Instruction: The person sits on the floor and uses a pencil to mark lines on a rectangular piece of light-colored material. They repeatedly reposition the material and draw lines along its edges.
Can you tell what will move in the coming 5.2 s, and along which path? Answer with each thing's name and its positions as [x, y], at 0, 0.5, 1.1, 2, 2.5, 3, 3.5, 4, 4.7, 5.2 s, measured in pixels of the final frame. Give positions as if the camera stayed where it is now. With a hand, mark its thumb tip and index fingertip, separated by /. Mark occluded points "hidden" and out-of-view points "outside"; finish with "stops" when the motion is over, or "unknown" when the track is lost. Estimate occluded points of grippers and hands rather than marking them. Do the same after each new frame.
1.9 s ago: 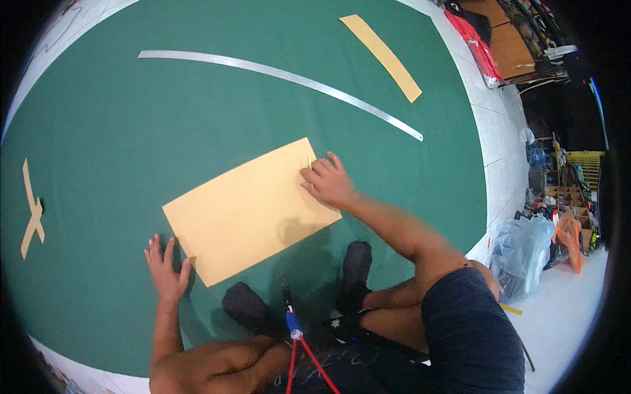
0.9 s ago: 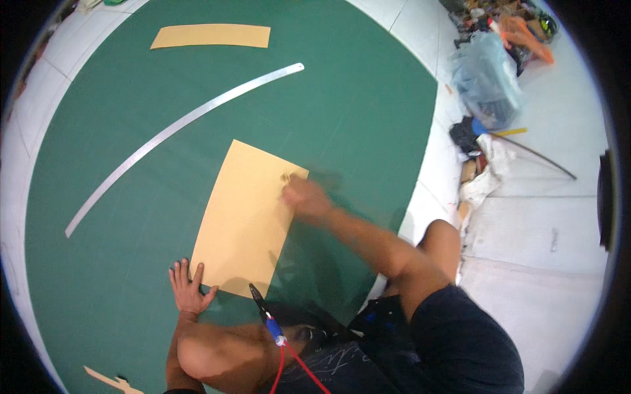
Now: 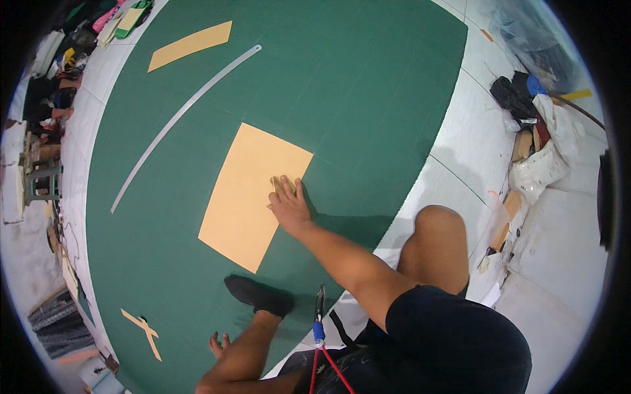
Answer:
large rectangular tan cardboard template: [254, 196] [245, 197] [298, 229] [280, 193] [264, 185] [261, 190] stops
short yellow pencil: [275, 183] [267, 185] [325, 224] [300, 181] [292, 173] [295, 178] [291, 183] [289, 184] [295, 187] [294, 187]
left hand: [228, 334]/[216, 332] [240, 374]/[229, 374] [182, 319]/[170, 308] [229, 233]/[222, 217] [223, 230]/[213, 212] [217, 188]/[212, 173] [220, 190]/[218, 173] [220, 191]/[218, 174] [242, 143]/[243, 127] [241, 144]/[243, 127]
right hand: [269, 205]/[274, 195] [268, 203]/[267, 194] [315, 242]/[321, 232] [288, 201]/[297, 190] [277, 191]/[287, 182] [280, 193]/[289, 189] [276, 198]/[284, 196] stops

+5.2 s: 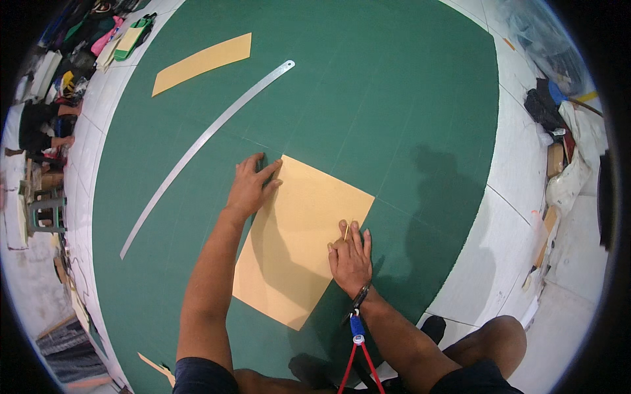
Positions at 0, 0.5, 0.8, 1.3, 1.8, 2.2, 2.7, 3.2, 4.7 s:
short yellow pencil: [346, 232] [344, 233] [347, 230] [361, 221] [366, 213] [367, 214] [331, 182] [288, 161] [242, 287]
left hand: [277, 183]/[278, 162] [277, 183]/[278, 162] [277, 181]/[278, 161] [264, 290]/[253, 274] [292, 297]/[263, 276] [292, 297]/[264, 276] [283, 300]/[257, 281] [276, 304]/[250, 275] [263, 261]/[259, 257]
right hand: [331, 250]/[336, 244] [330, 249]/[336, 248] [331, 247]/[336, 240] [342, 237]/[350, 232] [351, 226]/[358, 222] [352, 228]/[359, 222] [312, 207]/[319, 186] [286, 190]/[288, 169] [242, 290]/[239, 281]

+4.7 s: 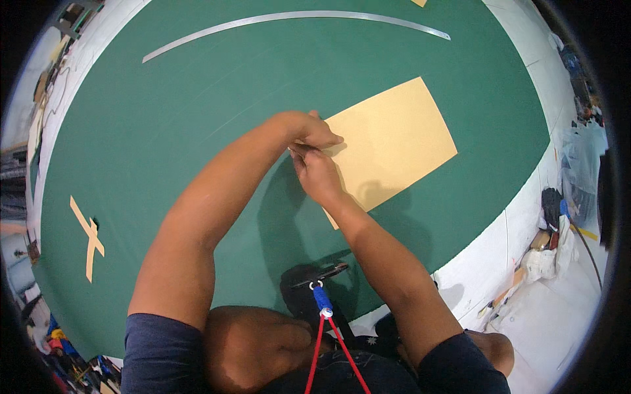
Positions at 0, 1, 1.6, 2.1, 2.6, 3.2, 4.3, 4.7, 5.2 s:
short yellow pencil: [295, 153] [313, 190] [339, 230] [342, 233] [351, 221] [350, 226] [360, 226] [363, 214] [440, 163]
left hand: [345, 138]/[322, 138] [345, 162]/[337, 140] [332, 197]/[337, 139] [331, 196]/[335, 139] [329, 195]/[334, 139] [326, 197]/[332, 139] [325, 200]/[330, 141] [324, 197]/[328, 139] [319, 199]/[324, 140]
right hand: [294, 155]/[293, 146] [317, 195]/[315, 188] [340, 235]/[339, 227] [343, 239]/[342, 231] [352, 225]/[352, 217] [352, 230]/[350, 225] [358, 227]/[357, 224] [365, 217]/[365, 212] [441, 161]/[442, 162]

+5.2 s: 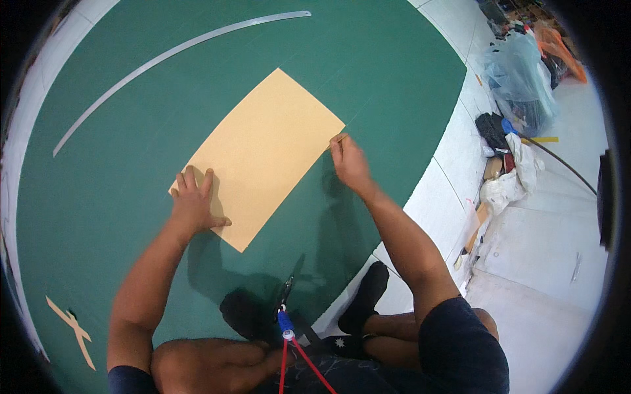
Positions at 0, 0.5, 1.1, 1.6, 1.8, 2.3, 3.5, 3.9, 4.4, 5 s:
large rectangular tan cardboard template: [256, 158] [256, 158] [256, 158] [256, 158] [261, 159] [324, 214] stops
short yellow pencil: [333, 144] [350, 123] [269, 218] [307, 193] [317, 179] [359, 229] [356, 226] [359, 227] [363, 226] [364, 226]
left hand: [224, 228]/[209, 170] [223, 228]/[207, 172] [223, 225]/[209, 169] [225, 221]/[207, 170] [234, 225]/[217, 178] [261, 261]/[262, 238] [247, 247]/[257, 226] [246, 240]/[259, 221] stops
right hand: [333, 142]/[336, 142] [353, 118]/[354, 119] [278, 224]/[271, 215] [302, 197]/[300, 195] [303, 196]/[312, 189] [334, 245]/[348, 239] [335, 242]/[346, 240] [337, 240]/[349, 237] stops

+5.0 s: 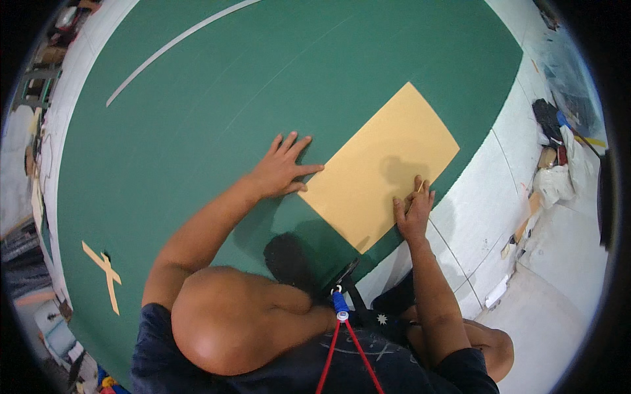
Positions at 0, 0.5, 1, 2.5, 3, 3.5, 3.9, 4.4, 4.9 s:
short yellow pencil: [421, 187] [414, 190] [408, 187] [447, 160] [447, 166] [455, 161] [461, 154] [308, 198] [311, 203]
left hand: [302, 190]/[321, 169] [299, 192]/[318, 171] [294, 191]/[312, 171] [282, 197]/[297, 174] [285, 196]/[298, 178] [295, 190]/[314, 169] [305, 188]/[324, 166] [312, 182]/[329, 164] [313, 185]/[342, 172]
right hand: [395, 200]/[408, 197] [390, 203]/[403, 201] [386, 201]/[399, 200] [428, 167]/[437, 170] [427, 170]/[435, 175] [435, 168]/[445, 163] [443, 160]/[452, 152] [316, 204]/[311, 195] [311, 206]/[306, 196]

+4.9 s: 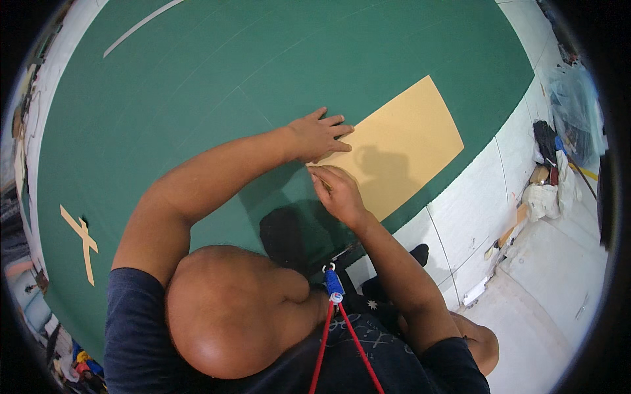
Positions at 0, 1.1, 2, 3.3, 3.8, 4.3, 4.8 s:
short yellow pencil: [315, 176] [352, 230] [363, 246] [365, 240] [422, 186] [463, 147] [461, 150]
left hand: [317, 159]/[349, 150] [334, 188]/[346, 153] [330, 195]/[363, 159] [327, 194]/[362, 158] [326, 197]/[359, 160] stops
right hand: [315, 180]/[312, 169] [352, 231]/[349, 222] [360, 248]/[358, 237] [363, 243]/[362, 237] [422, 188]/[421, 185] [465, 146]/[463, 148] [460, 151]/[460, 150]

